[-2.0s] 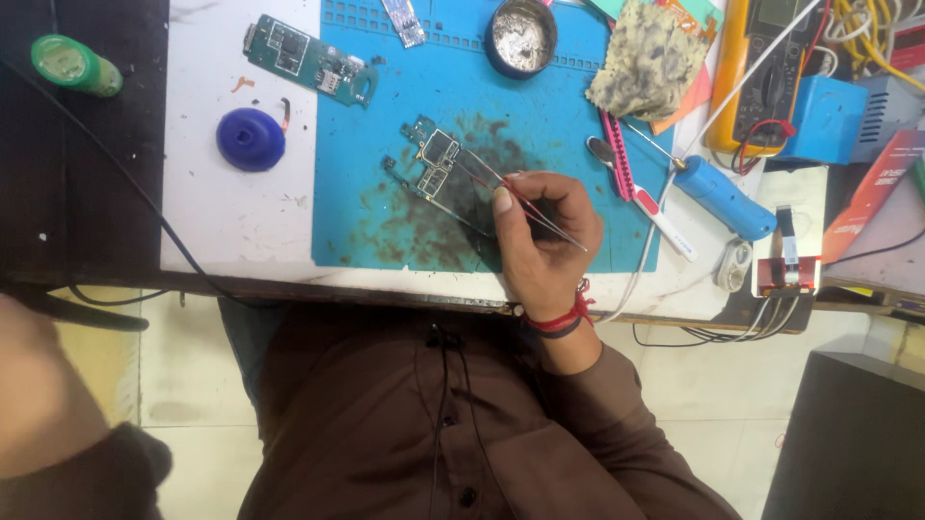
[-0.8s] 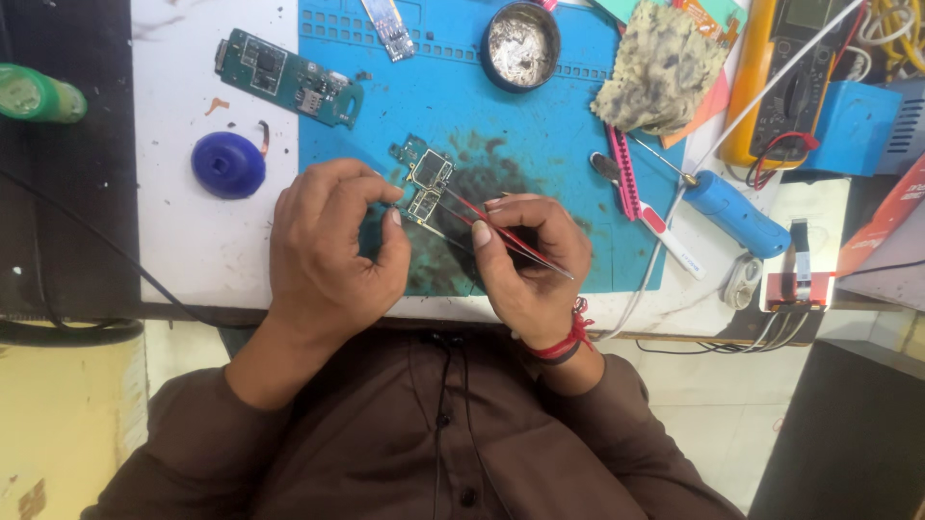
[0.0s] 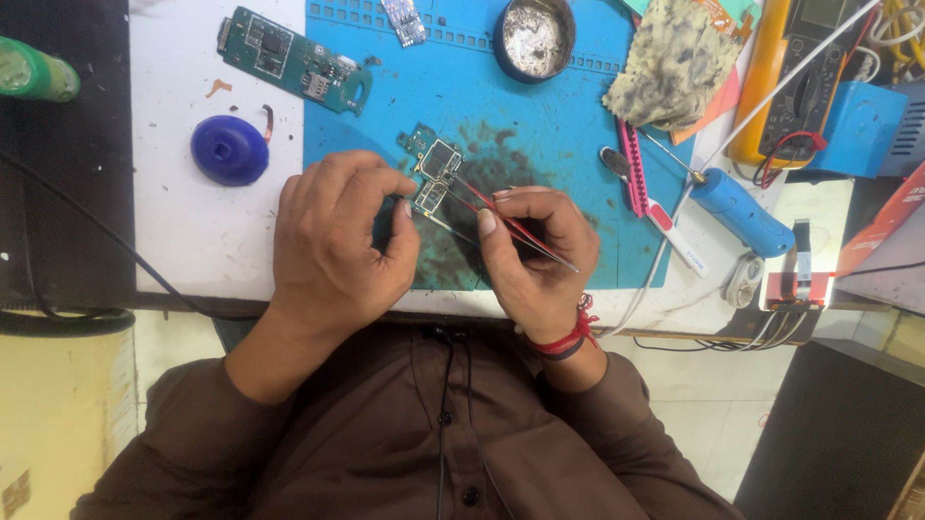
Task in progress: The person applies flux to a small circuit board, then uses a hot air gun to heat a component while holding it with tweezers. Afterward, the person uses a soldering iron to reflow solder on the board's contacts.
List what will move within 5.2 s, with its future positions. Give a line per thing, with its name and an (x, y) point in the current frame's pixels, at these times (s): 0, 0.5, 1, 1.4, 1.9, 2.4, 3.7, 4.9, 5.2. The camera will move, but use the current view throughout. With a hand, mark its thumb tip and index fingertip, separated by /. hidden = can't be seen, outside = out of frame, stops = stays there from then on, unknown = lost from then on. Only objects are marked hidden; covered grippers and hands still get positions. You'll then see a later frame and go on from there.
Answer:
red metal tweezers: (515, 227) (512, 224) (516, 227) (519, 227) (519, 224) (522, 218) (563, 193) (648, 143) (643, 162)
small circuit board with thin arm: (435, 175) (434, 174) (434, 176) (434, 175) (433, 177) (463, 186) stops
round metal flux tin: (535, 39) (535, 39) (535, 39) (535, 39) (535, 39) (535, 39) (535, 39) (535, 39) (507, 92)
left hand: (400, 212)/(403, 187) (401, 213)/(403, 188) (401, 213)/(403, 189) (399, 213)/(402, 190) (400, 215)/(403, 190) (332, 196)/(307, 165) (423, 226)/(426, 136) unknown
right hand: (489, 215)/(505, 206) (487, 214)/(502, 205) (490, 215)/(505, 205) (494, 215)/(507, 207) (495, 213)/(508, 206) (502, 207)/(515, 200) (542, 195)/(564, 168) (634, 140)/(653, 120) (625, 164)/(647, 148)

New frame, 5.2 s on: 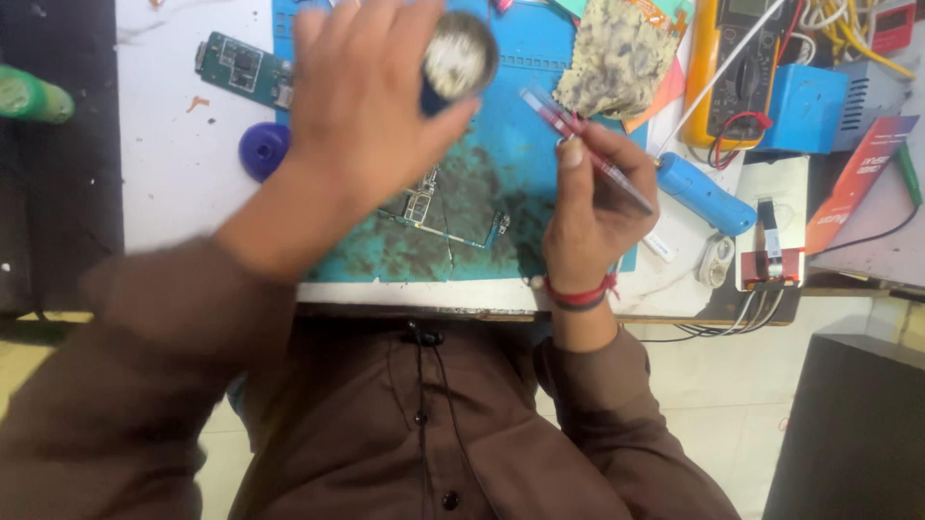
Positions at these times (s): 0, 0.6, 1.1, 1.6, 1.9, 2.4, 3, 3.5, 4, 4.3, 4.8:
red metal tweezers: (587, 150) (486, 232) (492, 235) (479, 230) (482, 248) (466, 246) (527, 216) (492, 229) (486, 239) stops
round metal flux tin: (456, 88) (409, 188) (405, 189) (411, 189) (413, 188) (413, 190) (436, 81) (429, 91) stops
right hand: (570, 152)/(590, 137) (470, 222)/(481, 221) (475, 226)/(487, 222) (460, 235)/(473, 222) (461, 240)/(471, 236) (444, 241)/(455, 232) (514, 226)/(532, 207) (472, 223)/(484, 215) (470, 235)/(478, 229) stops

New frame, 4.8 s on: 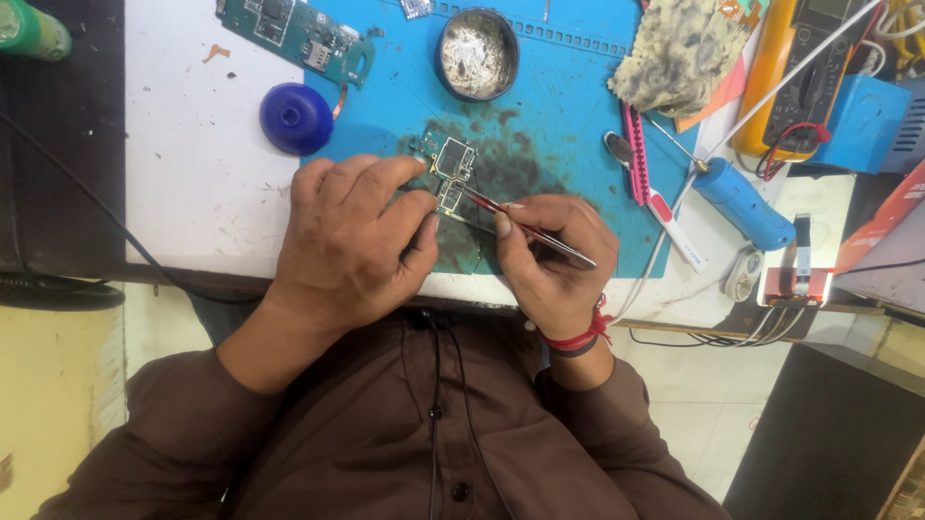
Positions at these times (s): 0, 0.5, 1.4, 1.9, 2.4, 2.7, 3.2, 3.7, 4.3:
red metal tweezers: (523, 225) (524, 225) (526, 230) (526, 227) (553, 205) (552, 194) (525, 141) (599, 127) (631, 157)
small circuit board with thin arm: (452, 175) (450, 178) (452, 178) (451, 175) (451, 176) (453, 175) (475, 156) stops
left hand: (430, 223)/(426, 203) (428, 221)/(423, 201) (426, 216)/(421, 195) (424, 215)/(420, 194) (424, 213)/(420, 192) (422, 216)/(421, 193) (195, 60)/(119, 9) (57, 21)/(46, 8) (452, 341)/(490, 314)
right hand: (504, 217)/(515, 212) (503, 219)/(516, 213) (503, 224)/(517, 212) (503, 222)/(518, 212) (539, 208)/(557, 193) (523, 208)/(538, 181) (477, 196)/(512, 154) (556, 165)/(594, 122) (495, 245)/(560, 214)

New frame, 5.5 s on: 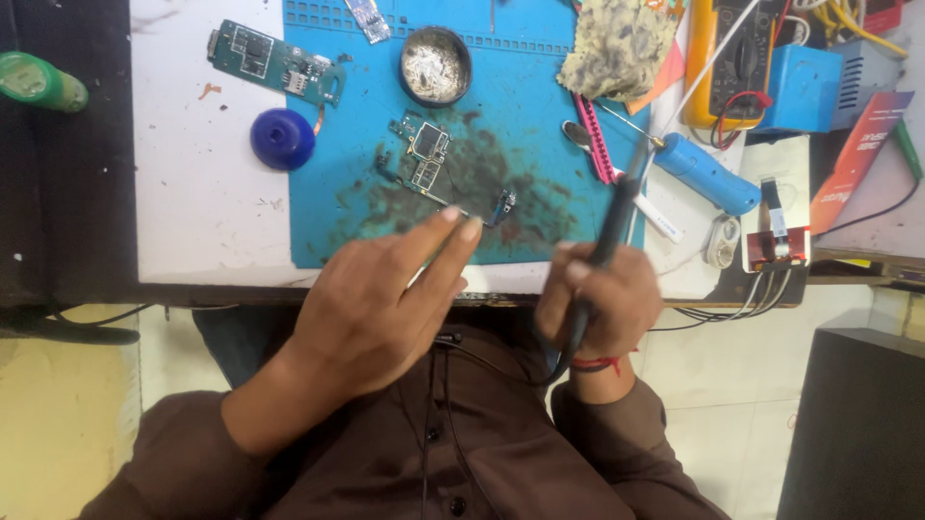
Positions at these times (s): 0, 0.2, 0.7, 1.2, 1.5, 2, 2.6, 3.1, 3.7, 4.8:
red metal tweezers: (496, 261) (489, 280) (335, 171) (317, 125) stops
small circuit board with thin arm: (426, 157) (426, 157) (426, 157) (393, 141) stops
dark grey soldering iron: (608, 238) (574, 254) (544, 211) (518, 224) (498, 231) (488, 232) (487, 230) stops
left hand: (454, 281)/(470, 231) (452, 281)/(476, 245) (365, 170)/(354, 153) (355, 120)/(338, 109) (358, 128)/(346, 126) (359, 127)/(345, 124) (358, 126)/(341, 122) stops
right hand: (567, 247)/(585, 262) (519, 286)/(544, 308) (496, 228)/(524, 195) (500, 222)/(512, 183) (471, 212)/(481, 197) (464, 214)/(474, 207) stops

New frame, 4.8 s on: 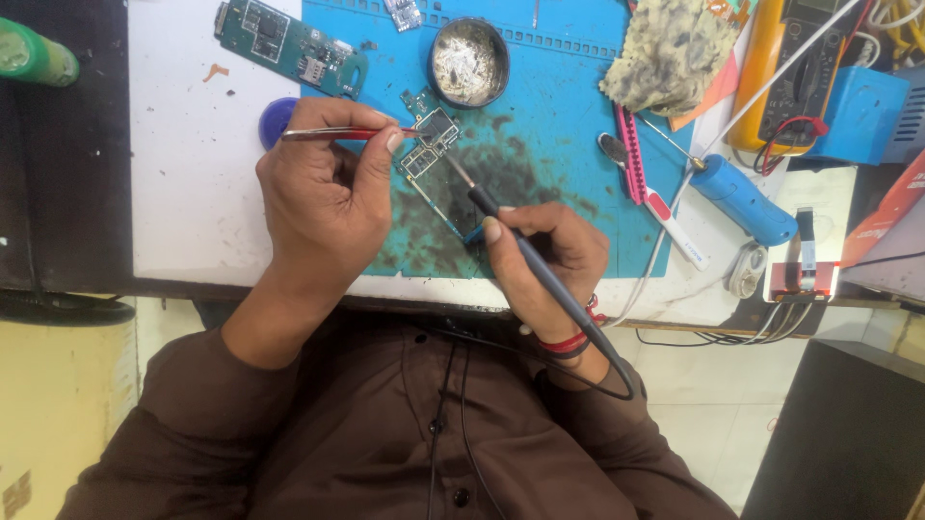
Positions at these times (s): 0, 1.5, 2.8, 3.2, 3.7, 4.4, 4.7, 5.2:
right hand: (494, 224)/(505, 217) (492, 227)/(502, 218) (496, 218)/(508, 210) (500, 216)/(513, 206) stops

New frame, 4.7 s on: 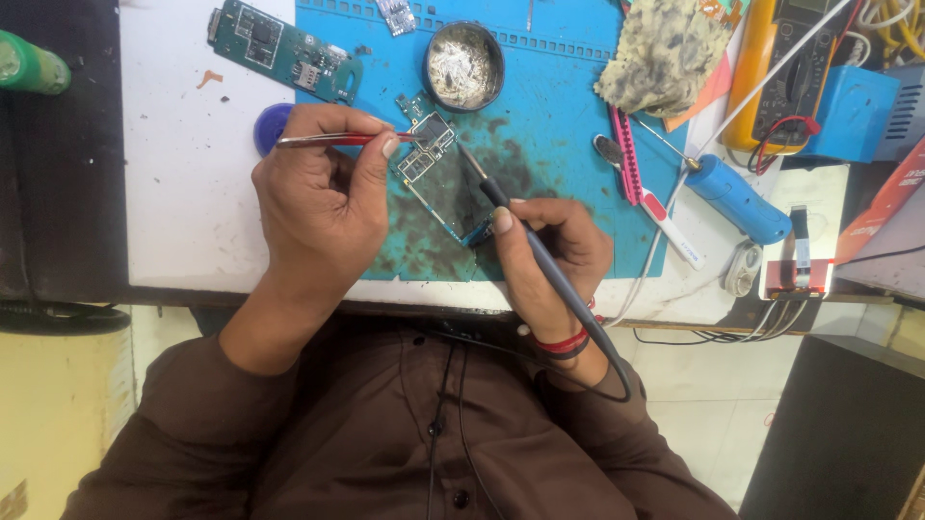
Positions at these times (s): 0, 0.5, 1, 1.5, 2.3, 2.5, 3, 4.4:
right hand: (507, 214)/(518, 208) (504, 214)/(516, 205) (505, 213)/(516, 206) (504, 212)/(516, 204) (499, 222)/(510, 215) (498, 223)/(509, 216) (503, 221)/(515, 212) (486, 223)/(499, 217)

